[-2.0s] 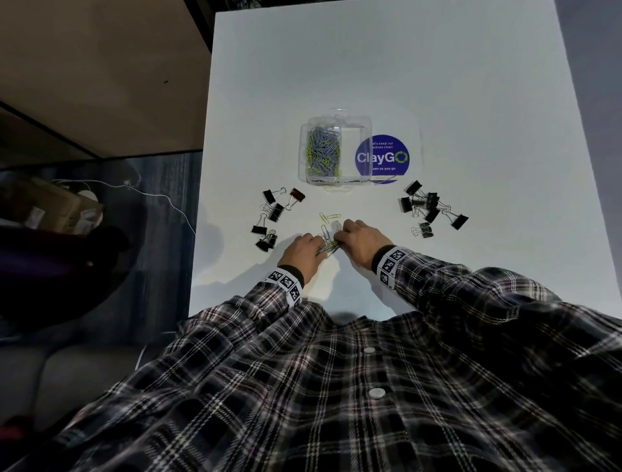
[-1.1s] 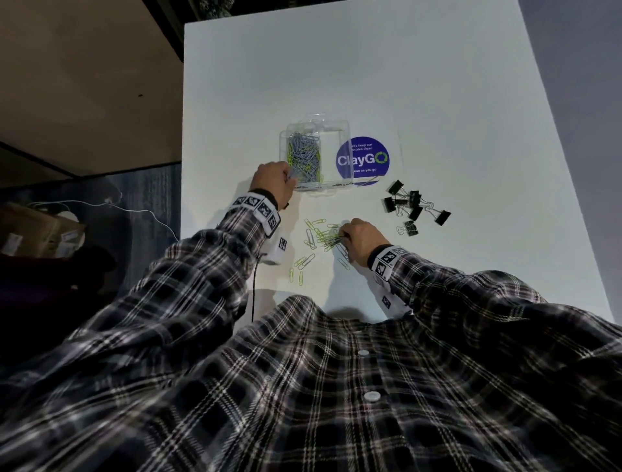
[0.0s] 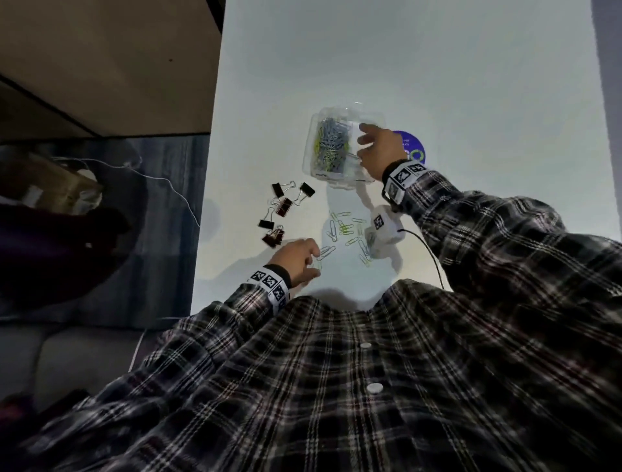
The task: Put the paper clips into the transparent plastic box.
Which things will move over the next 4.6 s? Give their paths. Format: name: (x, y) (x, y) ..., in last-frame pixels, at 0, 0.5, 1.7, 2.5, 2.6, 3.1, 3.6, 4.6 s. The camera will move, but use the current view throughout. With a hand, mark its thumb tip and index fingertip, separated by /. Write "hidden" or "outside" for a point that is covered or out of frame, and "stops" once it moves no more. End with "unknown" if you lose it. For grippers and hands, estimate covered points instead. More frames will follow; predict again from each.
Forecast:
few green paper clips: (326, 253) (337, 252) (325, 156) hidden hidden hidden hidden hidden
left hand: (320, 274)/(316, 256) (335, 261)/(334, 254) (332, 157)/(323, 148) (318, 260)/(311, 258) (326, 255)/(318, 253) stops
right hand: (364, 152)/(361, 129) (361, 159)/(370, 153) (362, 164)/(373, 164) (357, 147)/(362, 152) (343, 150)/(352, 152) (374, 159)/(366, 157) (350, 171)/(356, 161) (367, 152)/(375, 159)

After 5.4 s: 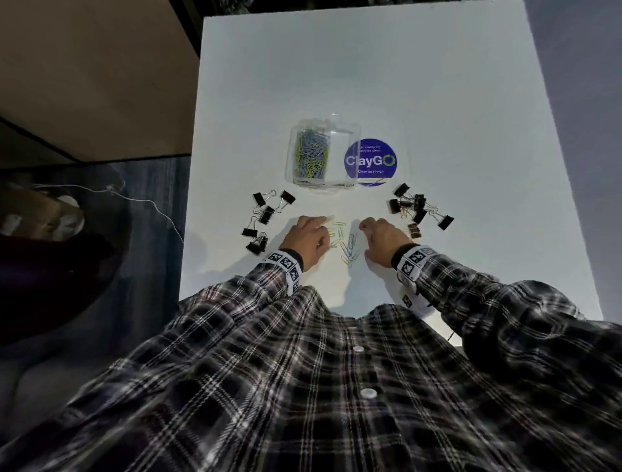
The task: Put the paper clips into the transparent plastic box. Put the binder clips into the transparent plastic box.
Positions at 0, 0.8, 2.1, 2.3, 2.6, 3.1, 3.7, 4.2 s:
bunch of green paper clips: (336, 235) (331, 248) (313, 157) (315, 163) hidden hidden hidden hidden
bunch of blue and green paper clips: (349, 249) (338, 237) (342, 203) (337, 170) (315, 154) hidden hidden hidden
handful of green paper clips: hidden hidden (337, 236) (337, 236) (337, 236) (337, 236) (333, 244) (334, 252)
left hand: (324, 246)/(321, 249) (342, 265)/(323, 235) (307, 151)/(312, 157) (303, 151)/(309, 156) (310, 222)/(311, 216) (333, 248)/(335, 235) (326, 248)/(321, 240) (323, 245)/(319, 247)
right hand: (370, 252)/(364, 229) (348, 253)/(347, 226) (353, 207)/(358, 214) (348, 175)/(350, 185) (319, 153)/(323, 155) (360, 203)/(355, 198) (345, 234)/(346, 234) (354, 239)/(356, 237)

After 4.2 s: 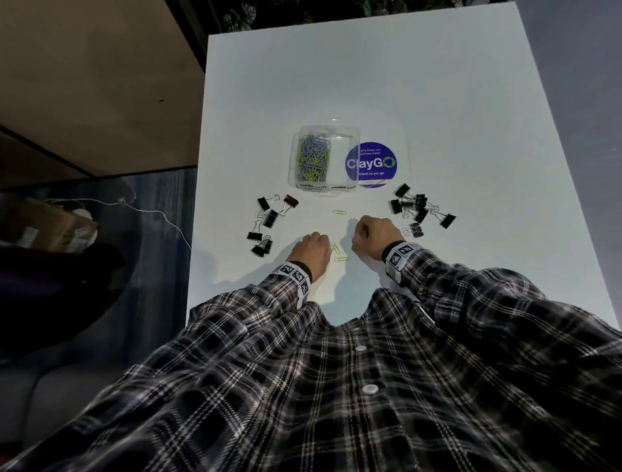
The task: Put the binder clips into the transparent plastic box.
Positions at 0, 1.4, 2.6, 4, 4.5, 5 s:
handful of green paper clips: (337, 252) hidden hidden (374, 235) (334, 165) (314, 157)
left hand: (326, 247)/(323, 248) (331, 237)/(324, 237) (341, 217)/(339, 212) (365, 198)/(373, 205) (315, 252)/(306, 220) (313, 251)/(306, 224)
right hand: (356, 239)/(359, 237) (350, 263)/(358, 261) (380, 238)/(378, 244) (376, 222)/(368, 224) (338, 153)/(329, 155) (327, 148)/(322, 152)

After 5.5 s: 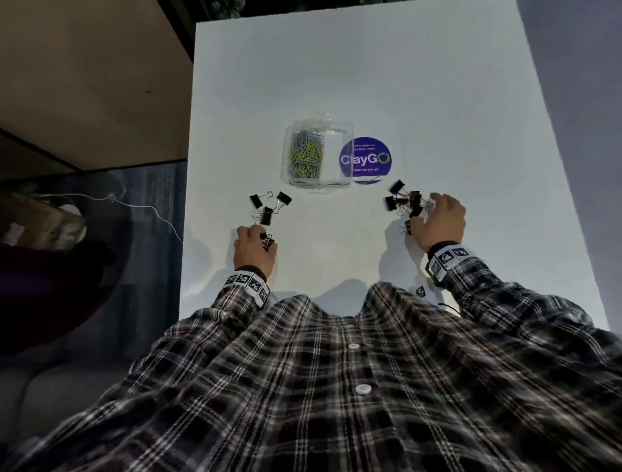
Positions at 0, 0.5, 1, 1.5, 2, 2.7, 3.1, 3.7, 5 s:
black binder clip: (266, 216) (266, 216) (266, 216) (266, 216) (266, 216) (269, 210) (286, 168) (342, 154) hidden
black binder clip: (255, 234) (262, 233) (270, 233) (272, 234) (273, 234) (273, 234) hidden hidden (276, 241)
black binder clip: (266, 241) (296, 252) (295, 254) hidden hidden hidden hidden hidden hidden
black binder clip: (415, 198) (415, 198) (415, 198) (415, 198) (413, 198) hidden hidden hidden (400, 203)
black binder clip: (415, 211) (415, 211) (415, 211) (415, 211) (413, 212) (390, 227) stops
black binder clip: (442, 217) (442, 217) (442, 217) (439, 209) (424, 207) (403, 206) (365, 161) hidden hidden
small black binder clip: (408, 227) (407, 231) (404, 240) hidden hidden hidden hidden hidden hidden
left hand: (274, 247)/(263, 235) (270, 224)/(265, 221) (301, 257)/(288, 248) (281, 238)/(284, 239) (260, 222)/(253, 213) (268, 210)/(262, 216) (285, 173)/(281, 181) (346, 151)/(336, 153) (281, 243)/(273, 240)
right hand: (416, 219)/(429, 202) (405, 241)/(412, 226) (397, 242)/(402, 240) (432, 204)/(431, 206) (401, 213)/(418, 191) (409, 195)/(401, 200) (365, 148)/(363, 151) (400, 174)/(392, 175) (403, 221)/(409, 228)

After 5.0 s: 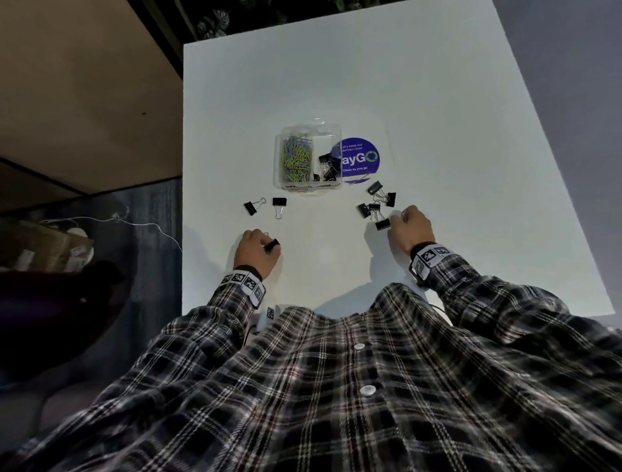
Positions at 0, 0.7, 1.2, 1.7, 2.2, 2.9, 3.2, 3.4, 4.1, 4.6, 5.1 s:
black binder clip: (251, 207) (251, 207) (251, 207) (251, 207) (251, 207) (254, 211) (272, 201) (284, 174) hidden hidden hidden
black binder clip: (271, 245) (274, 228) (276, 220) hidden hidden hidden hidden hidden hidden hidden hidden
black binder clip: (363, 210) (363, 210) (363, 210) (363, 210) (363, 210) (363, 210) (363, 210) (363, 210) (363, 210) (363, 210) (382, 210)
black binder clip: (383, 224) (403, 217) hidden hidden hidden hidden (403, 206) (380, 182) (351, 150) hidden hidden
left hand: (276, 247)/(269, 245) (278, 231)/(265, 219) (283, 224)/(273, 222) (269, 203)/(268, 205) (291, 210)/(280, 209) (261, 213)/(248, 210) (280, 201)/(265, 203) (305, 170)/(293, 186) (297, 164)/(303, 163) (335, 211)/(337, 210) (367, 225)/(371, 211)
right hand: (394, 216)/(402, 222) (398, 217)/(399, 233) (399, 213)/(393, 216) (374, 205)/(393, 216) (375, 216)/(390, 219) (396, 203)/(398, 202) (400, 183)/(394, 194) (371, 151)/(374, 171) (347, 122)/(341, 142) (385, 145)/(381, 153) (397, 208)/(393, 191)

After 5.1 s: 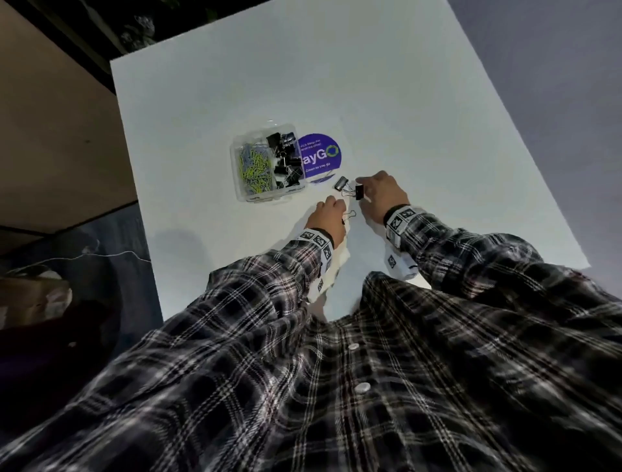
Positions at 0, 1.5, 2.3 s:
black binder clip: (341, 183) (344, 204) (274, 140)
black binder clip: (360, 192) (388, 219) (292, 154)
left hand: (340, 225)/(341, 209) (350, 221)/(340, 212) (268, 149)/(266, 137)
right hand: (366, 202)/(360, 184) (383, 226)/(381, 222) (295, 164)/(297, 154)

